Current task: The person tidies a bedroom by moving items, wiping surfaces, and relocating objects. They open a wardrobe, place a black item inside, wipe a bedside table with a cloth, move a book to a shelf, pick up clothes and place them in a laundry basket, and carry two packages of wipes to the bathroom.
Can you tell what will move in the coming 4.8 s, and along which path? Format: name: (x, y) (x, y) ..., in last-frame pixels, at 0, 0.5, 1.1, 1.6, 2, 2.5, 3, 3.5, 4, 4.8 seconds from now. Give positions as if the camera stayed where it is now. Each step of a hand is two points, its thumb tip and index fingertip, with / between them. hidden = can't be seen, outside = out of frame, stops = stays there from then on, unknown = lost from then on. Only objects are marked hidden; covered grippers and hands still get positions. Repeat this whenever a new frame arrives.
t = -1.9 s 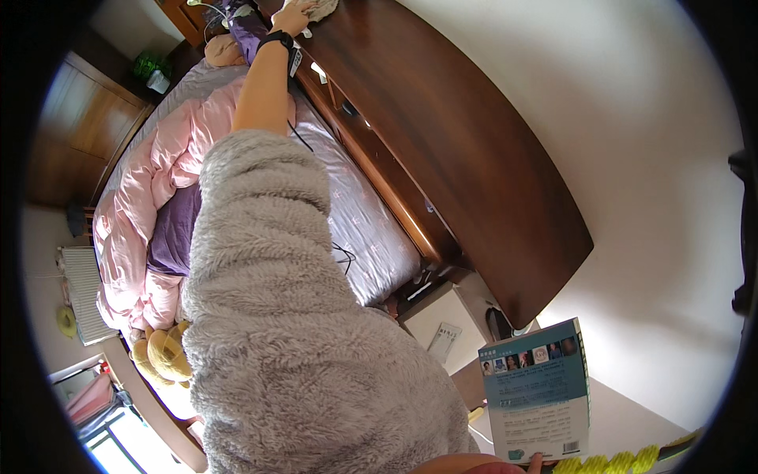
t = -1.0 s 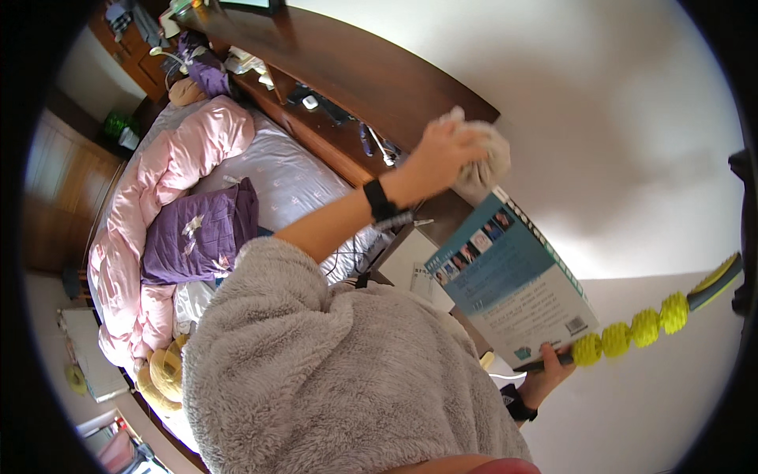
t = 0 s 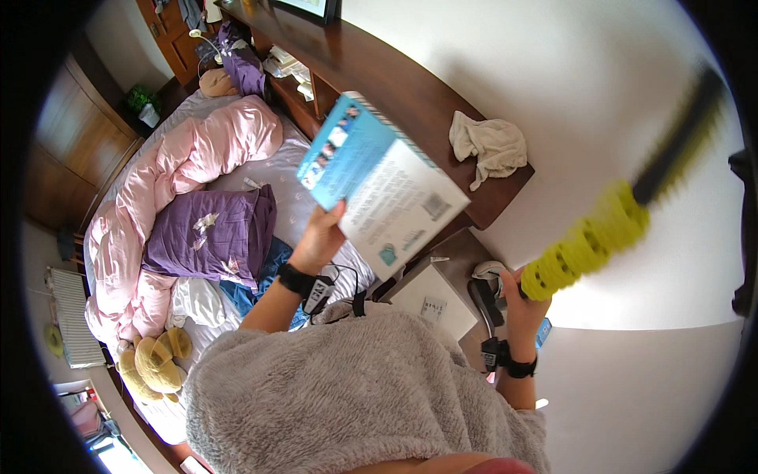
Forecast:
blue and white book: (379, 185) (309, 199) (294, 210) (299, 208) (294, 262) (295, 443) outside outside outside (95, 393)
yellow massage roller stick: (586, 245) (407, 58) (417, 63) (437, 64) stops
left hand: (342, 201)/(354, 185) (280, 222)/(290, 207) (271, 231)/(276, 220) (273, 230)/(281, 221) (273, 288)/(280, 274) (282, 459)/(277, 438) outside outside outside (93, 398)/(97, 394)
right hand: (504, 267)/(513, 275) (448, 92)/(456, 98) (447, 92)/(456, 86) (470, 103)/(471, 86) (536, 149)/(534, 117) (347, 420)/(341, 414) outside outside outside/(161, 473) (96, 392)/(97, 390)

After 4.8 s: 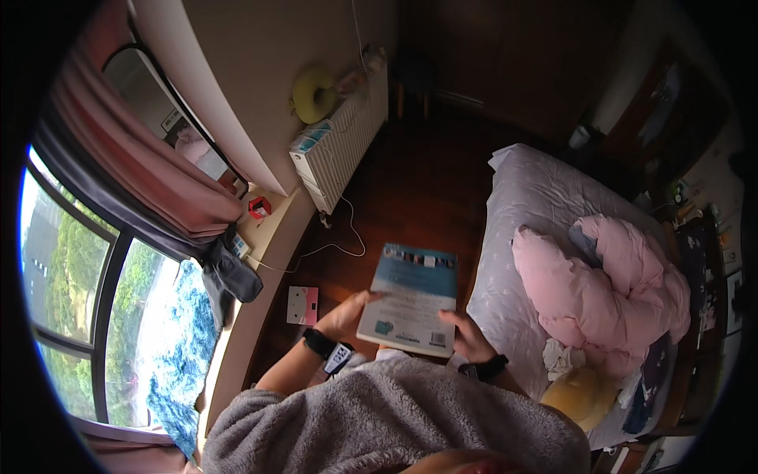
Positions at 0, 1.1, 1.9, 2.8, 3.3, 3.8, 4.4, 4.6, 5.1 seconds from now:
blue and white book: (411, 300) (494, 48) (584, 76) (653, 115) (663, 130) (680, 148) (683, 150) (686, 151) (677, 137)
left hand: (380, 295)/(395, 297) (486, 43)/(485, 46) (582, 73)/(580, 75) (651, 111)/(651, 115) (664, 122)/(663, 125) (679, 141)/(679, 145) (679, 146)/(677, 150) (681, 147)/(679, 149) (674, 138)/(672, 137)
right hand: (443, 316)/(431, 305) (505, 57)/(510, 52) (577, 111)/(580, 115) (649, 136)/(647, 137) (667, 140)/(662, 137) (683, 153)/(680, 153) (686, 154)/(685, 155) (688, 153)/(687, 154) (680, 141)/(679, 140)

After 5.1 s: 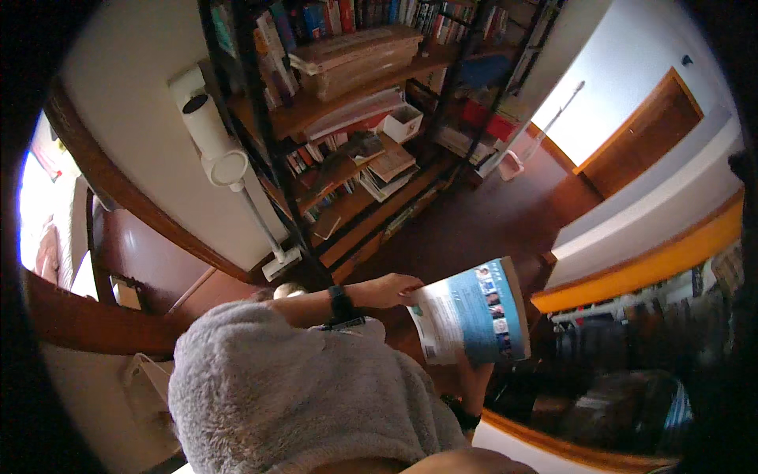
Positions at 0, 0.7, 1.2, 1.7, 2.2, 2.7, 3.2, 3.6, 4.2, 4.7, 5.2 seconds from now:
blue and white book: (469, 314) (490, 192) (515, 137) (457, 134) (426, 113) (415, 104) hidden hidden hidden hidden hidden
left hand: (414, 307)/(422, 294) (452, 164)/(449, 151) (431, 163)/(418, 151) (458, 167)/(447, 161) (440, 240)/(419, 237) (457, 273)/(436, 272) (475, 296)/(458, 302) (442, 394)/(429, 405) (253, 413)/(240, 403) (159, 368)/(161, 370) (99, 215)/(98, 211)
right hand: (460, 352)/(472, 340) (493, 218)/(490, 210) (517, 152)/(517, 144) (470, 143)/(467, 128) (431, 133)/(440, 139) (414, 112)/(420, 114) (455, 144)/(447, 133) (417, 269)/(406, 278) (266, 315)/(252, 319) (121, 288)/(112, 291) (111, 205)/(109, 199)

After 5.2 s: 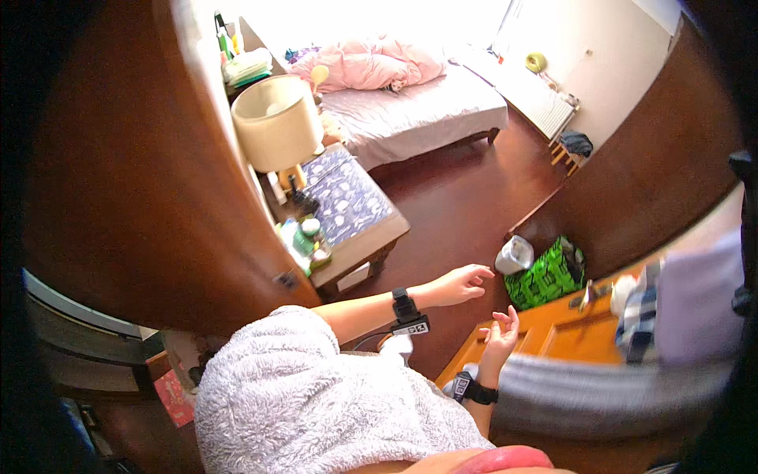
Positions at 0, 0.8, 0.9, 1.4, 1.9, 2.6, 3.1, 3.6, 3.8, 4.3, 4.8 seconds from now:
grey-blue garment: (576, 143) (576, 143) (576, 143) (576, 143) (576, 143) (576, 143) (572, 137) (572, 132) (572, 130) (567, 108) (569, 106)
navy blue garment: hidden hidden hidden hidden hidden hidden hidden (582, 138) (576, 144) (576, 117) (570, 100)
left hand: (478, 293)/(487, 276) (495, 112)/(494, 113) (501, 101)/(502, 100) (485, 93)/(479, 90) (552, 90)/(551, 90) (568, 124)/(563, 123) (583, 140)/(576, 139) (571, 128)/(572, 130) (571, 127)/(572, 128) (568, 98)/(566, 104) (567, 93)/(568, 104)
right hand: (493, 323)/(505, 307) (542, 155)/(541, 153) (551, 158)/(551, 157) (557, 103)/(556, 102) (579, 138)/(580, 146) (583, 142)/(580, 150) (580, 146)/(581, 152) (575, 130)/(578, 133) (576, 140)/(575, 148) (576, 109)/(573, 112) (568, 96)/(569, 100)

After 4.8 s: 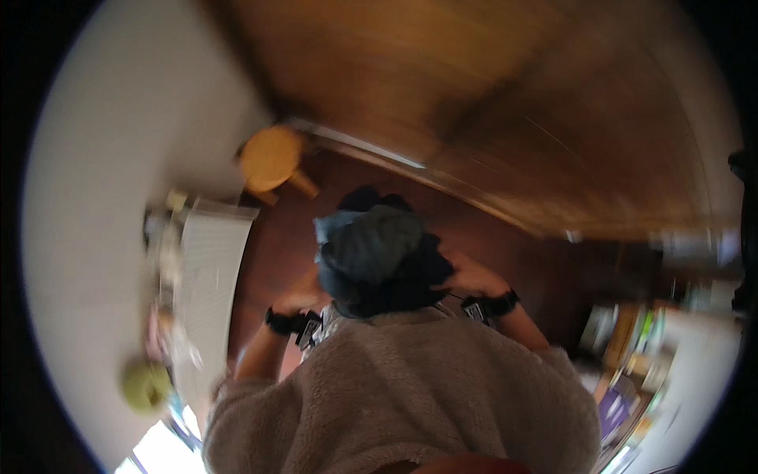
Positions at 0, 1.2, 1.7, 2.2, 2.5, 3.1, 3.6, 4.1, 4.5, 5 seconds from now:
grey-blue garment: (367, 245) (673, 295) (700, 278) (705, 268) (704, 264) (697, 253) (695, 274) (693, 294) (689, 308) (681, 329)
navy blue garment: (417, 267) (669, 327) (689, 290) (698, 270) (696, 271) (696, 273) (694, 287) (693, 297) (689, 310) (681, 334)
left hand: (342, 293)/(344, 253) (681, 295)/(678, 291) (704, 277)/(703, 273) (710, 264)/(709, 262) (707, 261)/(706, 258) (700, 252)/(699, 250) (698, 272)/(698, 270) (695, 292)/(695, 291) (692, 306)/(691, 306) (684, 327)/(684, 327)
right hand: (432, 289)/(424, 272) (668, 332)/(669, 331) (689, 293)/(689, 291) (697, 273)/(697, 272) (696, 273)/(695, 273) (696, 278)/(695, 278) (694, 289)/(694, 289) (693, 298)/(693, 299) (689, 311)/(688, 312) (681, 336)/(680, 336)

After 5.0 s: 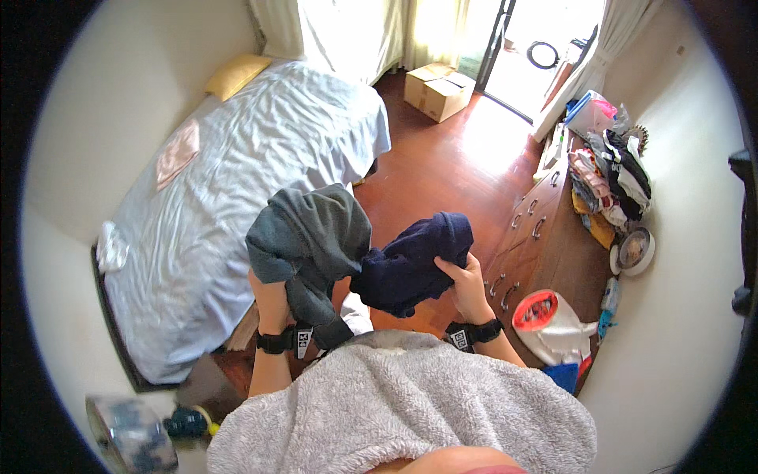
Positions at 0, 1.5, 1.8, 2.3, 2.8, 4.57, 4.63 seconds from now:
grey-blue garment: (308, 243) (520, 14) (531, 11) (550, 17) (570, 21) hidden hidden
navy blue garment: (412, 263) (543, 45) (550, 35) (560, 29) (566, 27) (578, 24) (578, 24)
left hand: (287, 263)/(277, 253) (515, 12)/(514, 11) (527, 8)/(526, 8) (546, 15)/(545, 14) (573, 17)/(572, 15) (568, 34)/(569, 34) (569, 32)/(571, 32)
right hand: (441, 260)/(437, 251) (554, 40)/(555, 41) (556, 29)/(557, 29) (565, 25)/(566, 25) (570, 24)/(572, 24) (562, 32)/(565, 34) (562, 31)/(565, 33)

